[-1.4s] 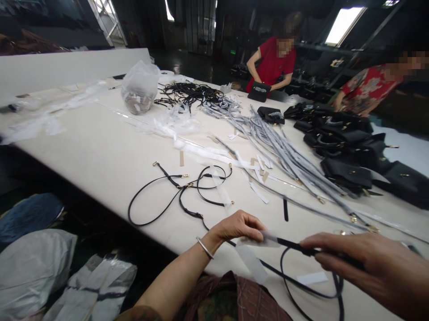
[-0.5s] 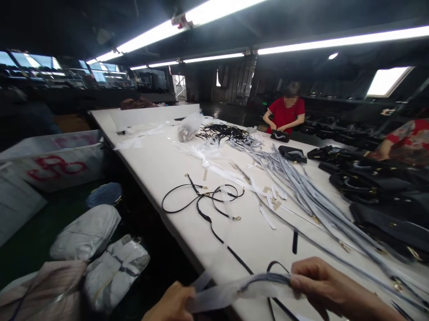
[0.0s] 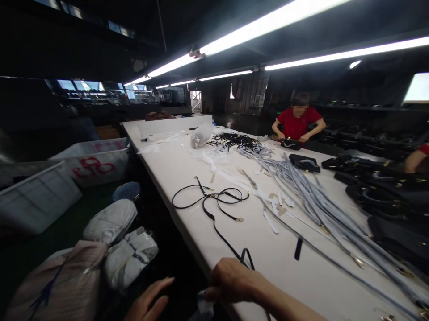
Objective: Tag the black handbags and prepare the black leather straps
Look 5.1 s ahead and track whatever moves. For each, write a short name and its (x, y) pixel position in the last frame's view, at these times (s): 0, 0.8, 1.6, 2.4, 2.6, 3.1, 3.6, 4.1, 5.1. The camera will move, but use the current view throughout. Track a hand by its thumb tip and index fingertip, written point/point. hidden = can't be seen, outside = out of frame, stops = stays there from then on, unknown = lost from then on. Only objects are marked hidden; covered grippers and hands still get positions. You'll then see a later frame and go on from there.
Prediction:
black leather strap with gold clasps: (245, 256) (235, 249) (238, 258) (236, 261) (238, 260) (244, 262) (241, 262) (239, 255) (252, 242)
translucent protective sleeve: (204, 303) (193, 301) (209, 279) (204, 301) (208, 292) (216, 292) (223, 273) (210, 276) (224, 263)
right hand: (211, 301)/(220, 301) (233, 249)/(240, 257) (236, 257)/(245, 268) (238, 258)/(242, 264) (230, 261)/(243, 267) (244, 266)/(253, 272) (242, 266)/(248, 273) (244, 252)/(253, 259) (256, 239)/(263, 248)

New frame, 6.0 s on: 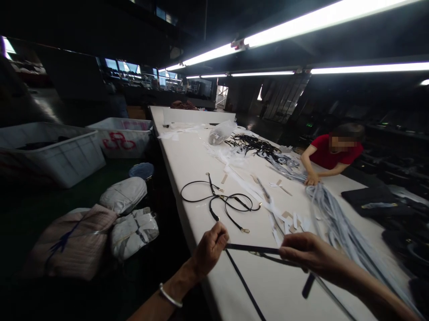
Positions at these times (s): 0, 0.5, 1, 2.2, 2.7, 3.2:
black leather strap with gold clasps: (248, 248) (260, 226) (243, 220) hidden (323, 194) (345, 226)
translucent protective sleeve: (213, 254) (231, 249) (209, 254) hidden (318, 190) (340, 220)
left hand: (228, 234)/(225, 242) (259, 221)/(255, 227) (233, 214)/(231, 220) unknown
right hand: (276, 252)/(289, 264) (257, 234)/(272, 241) (288, 216)/(295, 221) unknown

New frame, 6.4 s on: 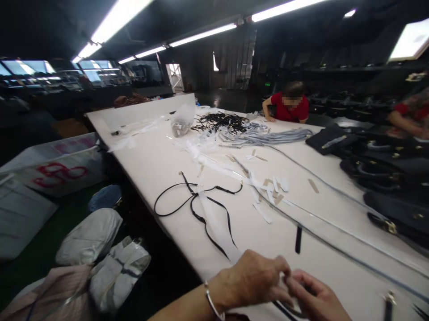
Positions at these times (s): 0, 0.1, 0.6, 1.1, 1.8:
black leather strap with gold clasps: hidden (241, 244) (275, 298) (277, 287) outside
translucent protective sleeve: (216, 223) (221, 224) (221, 234) (212, 224) (208, 224)
left hand: (294, 304)/(288, 275) (300, 310)/(291, 281) (287, 284)/(281, 291) (244, 266)/(245, 277) (248, 281)/(251, 277)

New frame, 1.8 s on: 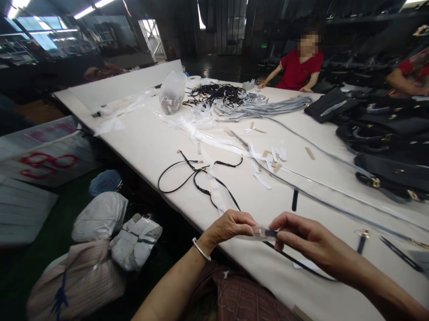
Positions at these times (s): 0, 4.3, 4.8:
translucent protective sleeve: (216, 194) outside outside
left hand: (259, 235)/(260, 232) (70, 250)/(109, 215) unknown

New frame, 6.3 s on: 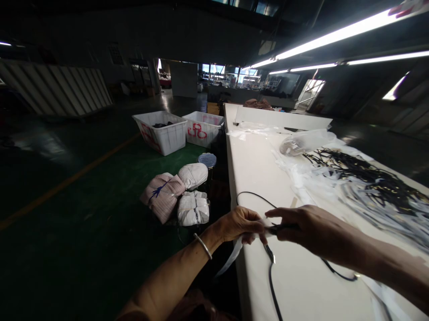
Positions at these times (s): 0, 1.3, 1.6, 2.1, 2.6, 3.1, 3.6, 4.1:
black leather strap with gold clasps: (273, 230) (286, 228) (295, 223) (302, 226) (312, 246) (299, 255) (351, 245) (400, 235)
translucent protective sleeve: (233, 254) (262, 233) (282, 226) (295, 226) (306, 246) (291, 255) (351, 242) (408, 231)
left hand: (270, 229)/(266, 233) (287, 220)/(287, 232) (305, 240)/(298, 218) (302, 227)/(301, 230) (321, 235)/(320, 253) (310, 233)/(307, 235) unknown
right hand: (274, 232)/(268, 225) (291, 222)/(298, 235) (301, 212)/(313, 230) (312, 222)/(317, 236) (319, 229)/(310, 218) (308, 232)/(304, 226) (369, 317)/(357, 320) unknown

